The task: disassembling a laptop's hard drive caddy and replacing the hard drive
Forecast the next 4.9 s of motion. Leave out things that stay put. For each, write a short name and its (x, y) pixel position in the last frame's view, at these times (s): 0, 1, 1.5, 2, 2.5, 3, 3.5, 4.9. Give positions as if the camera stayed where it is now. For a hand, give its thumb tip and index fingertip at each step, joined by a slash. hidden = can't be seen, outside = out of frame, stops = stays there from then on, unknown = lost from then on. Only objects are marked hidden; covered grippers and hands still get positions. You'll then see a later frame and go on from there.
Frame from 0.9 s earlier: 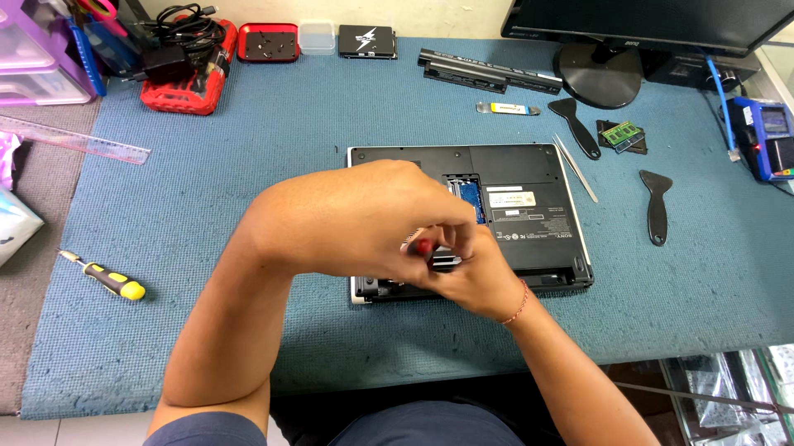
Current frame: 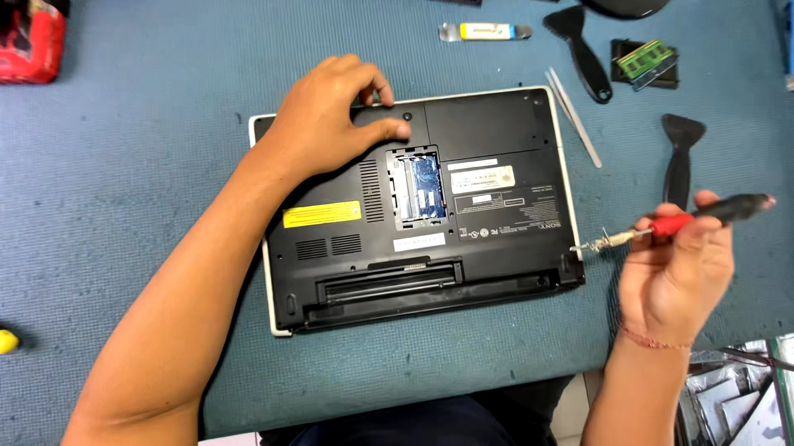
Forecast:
red and black screwdriver: (676, 224) (666, 199) outside outside outside outside outside (667, 131)
left hand: (405, 135)/(384, 111) (361, 62)/(386, 60) (402, 50)/(402, 44) (400, 23)/(402, 15) outside outside (421, 6)/outside (490, 165)/(489, 159)
right hand: (706, 218)/(700, 200) (698, 191)/(707, 169) outside outside outside outside outside (675, 136)/(718, 97)

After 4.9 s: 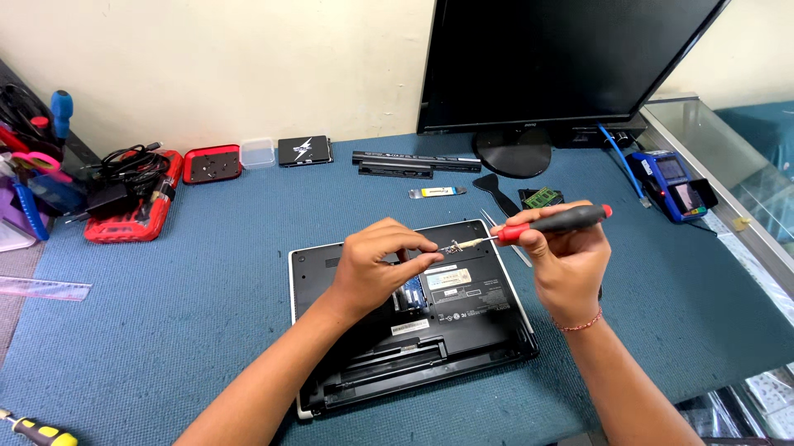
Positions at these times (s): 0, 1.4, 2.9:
right hand: (525, 232)/(544, 213) (547, 235)/(559, 217) (543, 244)/(568, 224)

